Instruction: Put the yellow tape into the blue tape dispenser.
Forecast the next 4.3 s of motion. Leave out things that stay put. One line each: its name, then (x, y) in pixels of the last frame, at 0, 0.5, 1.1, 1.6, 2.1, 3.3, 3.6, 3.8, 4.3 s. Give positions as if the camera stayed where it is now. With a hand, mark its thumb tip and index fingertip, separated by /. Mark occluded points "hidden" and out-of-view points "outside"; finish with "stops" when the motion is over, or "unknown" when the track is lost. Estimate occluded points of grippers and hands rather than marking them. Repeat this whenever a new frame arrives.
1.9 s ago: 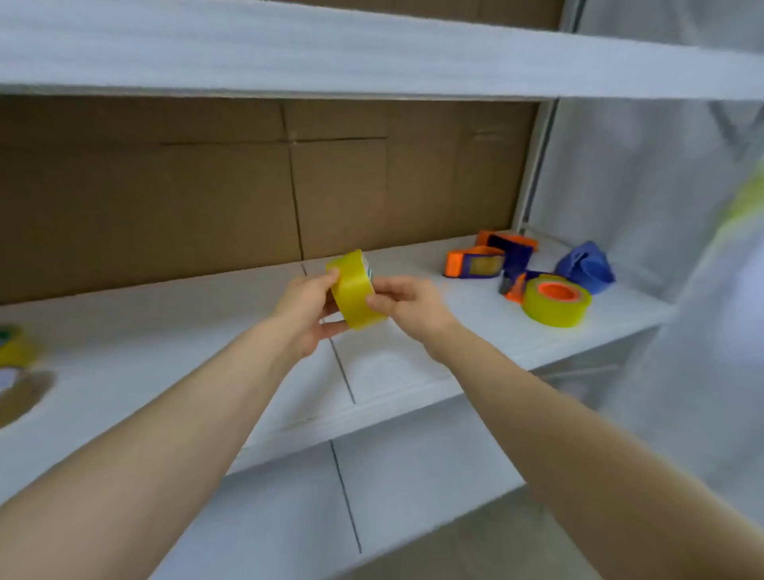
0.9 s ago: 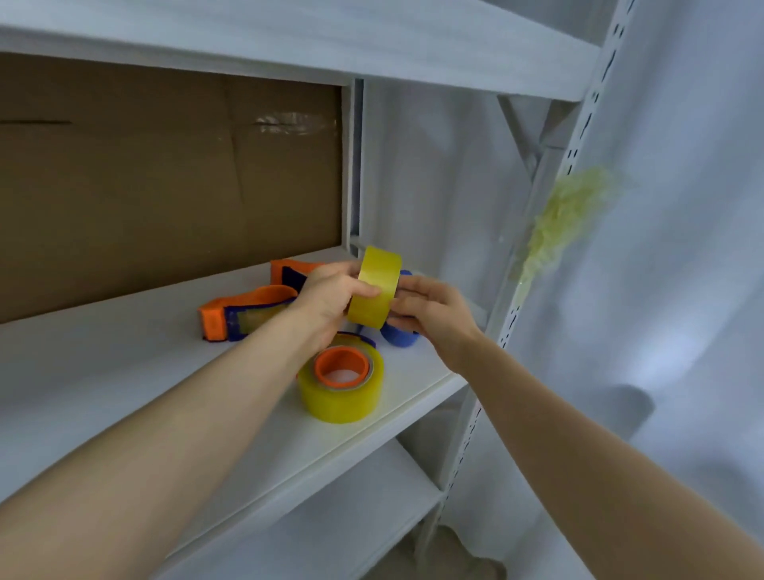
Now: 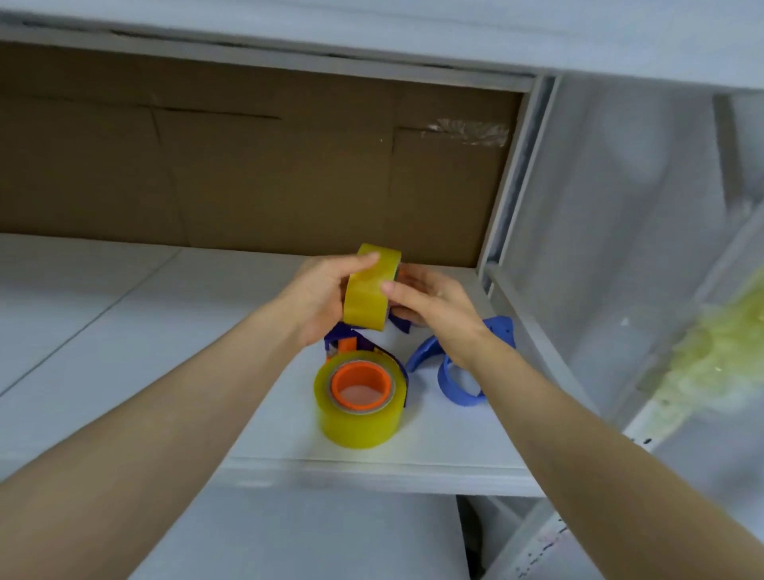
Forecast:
yellow tape roll: (370, 287) (521, 289) (517, 322) (465, 336) (451, 346) (453, 361) (454, 366) (456, 367) (457, 373)
blue tape dispenser: (463, 362) (489, 359) (456, 333) (442, 353) (440, 377) (438, 375) (437, 375) (437, 373) (434, 368)
left hand: (377, 263)/(388, 265) (470, 380)/(484, 367) (449, 297)/(457, 297) (451, 340)/(462, 319) (466, 359)/(465, 335) (448, 367)/(467, 350) (445, 361)/(456, 351) (451, 362)/(460, 353) (454, 357)/(459, 364)
right hand: (379, 286)/(386, 270) (526, 267)/(518, 275) (533, 303)/(521, 296) (485, 326)/(475, 313) (451, 336)/(460, 307) (462, 367)/(452, 359) (459, 363)/(456, 368) (461, 356)/(460, 361) (464, 354)/(459, 360)

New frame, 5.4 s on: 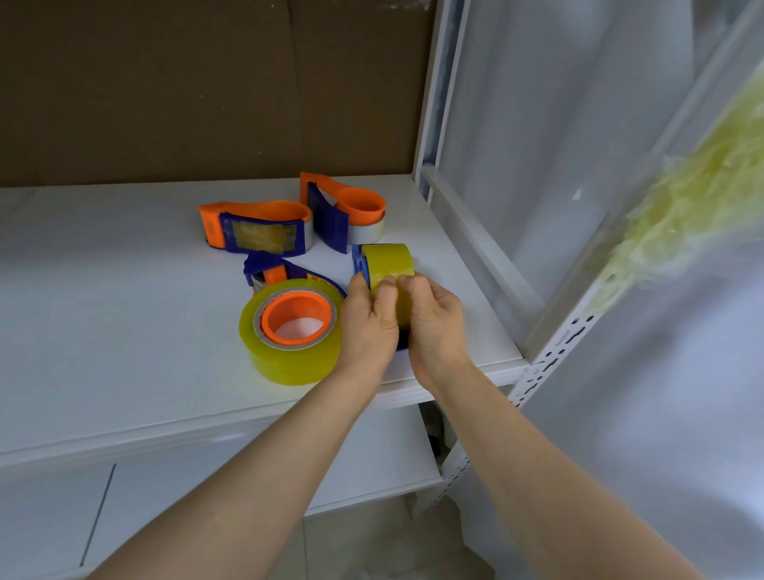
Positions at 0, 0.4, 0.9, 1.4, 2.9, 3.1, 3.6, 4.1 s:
yellow tape roll: (388, 280) (388, 284) (417, 272) (459, 262) (408, 293) (409, 292) (404, 294) (411, 301)
blue tape dispenser: (370, 285) (373, 288) (385, 287) (367, 260) (387, 298) (387, 292) (391, 298) (418, 316)
left hand: (386, 277)/(393, 271) (391, 261)/(398, 269) (394, 269)/(410, 267) (399, 264)/(396, 246) (420, 298)/(422, 267) (420, 311)/(421, 275) (412, 291)/(417, 274) (413, 271)/(416, 287)
right hand: (395, 281)/(382, 282) (411, 246)/(379, 265) (394, 292)/(418, 249) (436, 260)/(467, 223) (408, 269)/(398, 253) (404, 259)/(394, 240) (405, 234)/(404, 230) (440, 239)/(435, 239)

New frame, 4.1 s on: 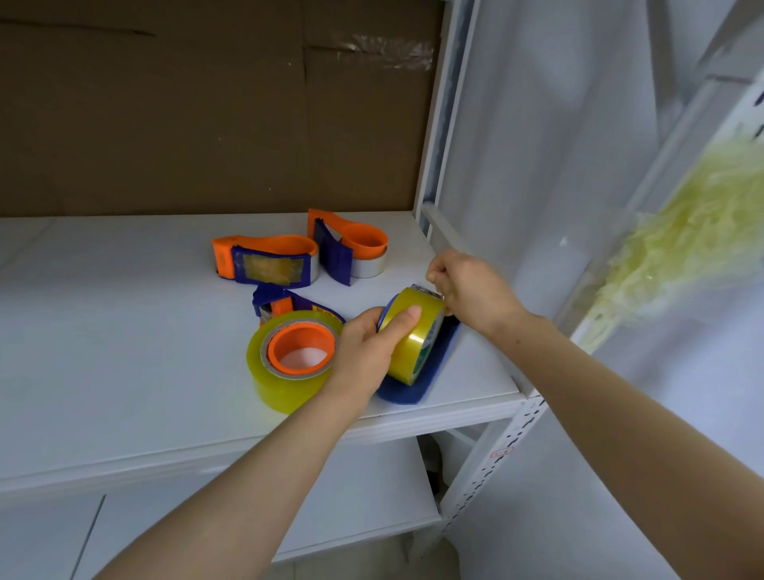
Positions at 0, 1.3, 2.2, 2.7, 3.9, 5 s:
yellow tape roll: (412, 334) (412, 340) (419, 344) (410, 338) (412, 349) (419, 342)
left hand: (414, 306)/(416, 321) (410, 298)/(402, 318) (461, 351)/(446, 331) (445, 315)/(436, 328) (440, 316)/(429, 333) (434, 318)/(436, 332)
right hand: (439, 275)/(434, 276) (441, 274)/(439, 276) (435, 275)/(443, 277) (438, 271)/(440, 274) (447, 310)/(444, 309) (452, 264)/(454, 272)

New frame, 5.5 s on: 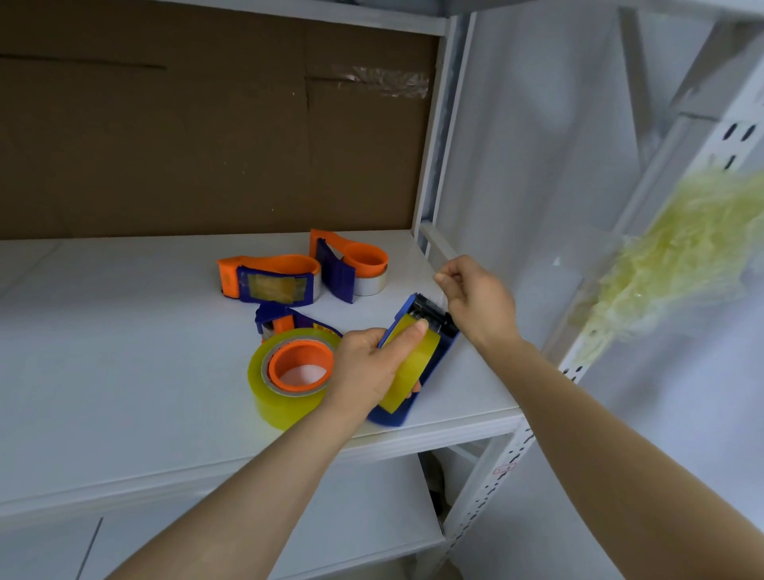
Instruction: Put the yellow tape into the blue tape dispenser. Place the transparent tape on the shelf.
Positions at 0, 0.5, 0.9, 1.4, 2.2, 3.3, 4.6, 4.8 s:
yellow tape roll: (406, 361) (408, 361) (397, 352) (398, 330) (373, 309) (414, 336) stops
blue tape dispenser: (412, 358) (416, 357) (410, 344) (419, 321) (398, 303) (422, 318) (415, 325) (415, 325)
orange tape dispenser with navy flap: (347, 263) (347, 263) (347, 263) (347, 263) (347, 263) (347, 263) (306, 209) (305, 219)
thin transparent tape roll: (370, 283) (370, 283) (370, 283) (370, 283) (370, 283) (370, 283) (318, 233) (319, 237)
left hand: (423, 321)/(417, 358) (417, 335)/(419, 361) (399, 312)/(402, 338) (387, 287)/(396, 328) (343, 258)/(362, 295) (273, 252)/(268, 255) (324, 239)/(324, 232) (330, 240)/(325, 246)
right hand: (444, 267)/(444, 270) (451, 262)/(453, 268) (438, 269)/(440, 281) (436, 263)/(415, 270) (447, 247)/(392, 272) (423, 328)/(441, 319) (336, 215)/(326, 213) (337, 211)/(341, 222)

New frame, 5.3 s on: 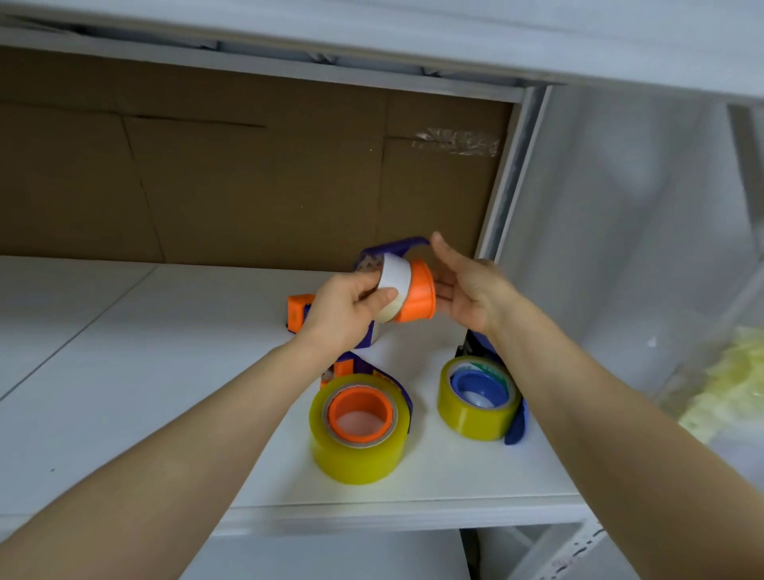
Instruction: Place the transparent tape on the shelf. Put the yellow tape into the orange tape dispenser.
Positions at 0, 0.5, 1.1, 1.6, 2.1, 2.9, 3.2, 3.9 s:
orange tape dispenser with navy flap: (402, 285) (419, 277) (433, 312) hidden hidden hidden hidden outside
thin transparent tape roll: (386, 286) (335, 277) (287, 288) outside outside outside outside outside
left hand: (393, 287)/(393, 277) (343, 263)/(341, 263) (271, 294)/(273, 296) outside outside outside outside outside
right hand: (425, 243)/(424, 259) (434, 281)/(419, 274) (381, 296)/(383, 297) (58, 307)/(49, 308) outside outside outside outside

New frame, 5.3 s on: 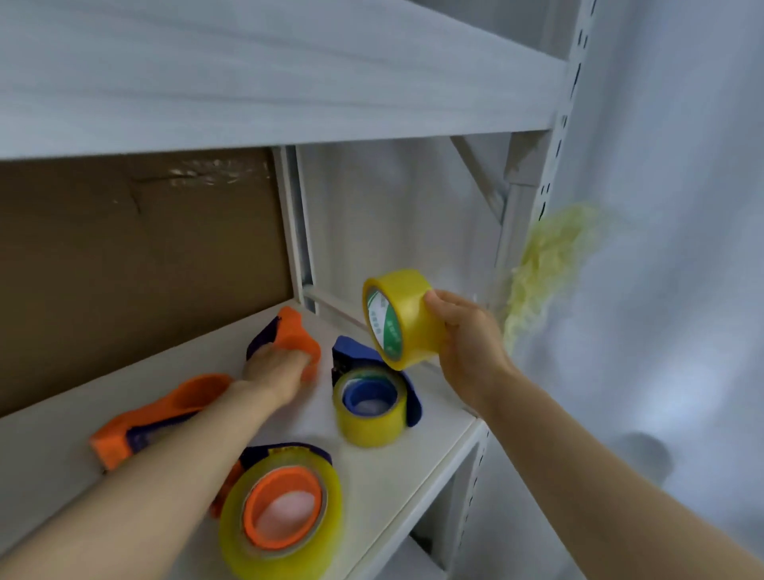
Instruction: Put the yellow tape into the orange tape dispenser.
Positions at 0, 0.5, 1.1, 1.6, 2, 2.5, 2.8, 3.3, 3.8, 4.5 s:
orange tape dispenser with navy flap: (286, 343) (340, 318) (343, 374) (362, 428) (356, 399) (352, 423) (334, 438) (361, 416) (346, 395) (346, 461)
yellow tape roll: (402, 318) (370, 290) (309, 345) (289, 412) (305, 421) (319, 436) (305, 448) (324, 432) (321, 429) (318, 443)
left hand: (310, 363)/(300, 352) (275, 308)/(266, 310) (279, 367)/(284, 350) (316, 403)/(303, 378) (311, 399)/(329, 380) (360, 452)/(321, 395) (330, 453)/(298, 408) (350, 450)/(338, 395) (315, 417)/(320, 388) (331, 414)/(322, 391)
right hand: (421, 296)/(411, 303) (389, 260)/(374, 261) (335, 320)/(309, 317) (321, 378)/(292, 376) (323, 399)/(314, 347) (347, 413)/(334, 384) (362, 458)/(364, 432) (371, 440)/(335, 405) (377, 455)/(344, 406) (369, 439)/(348, 356)

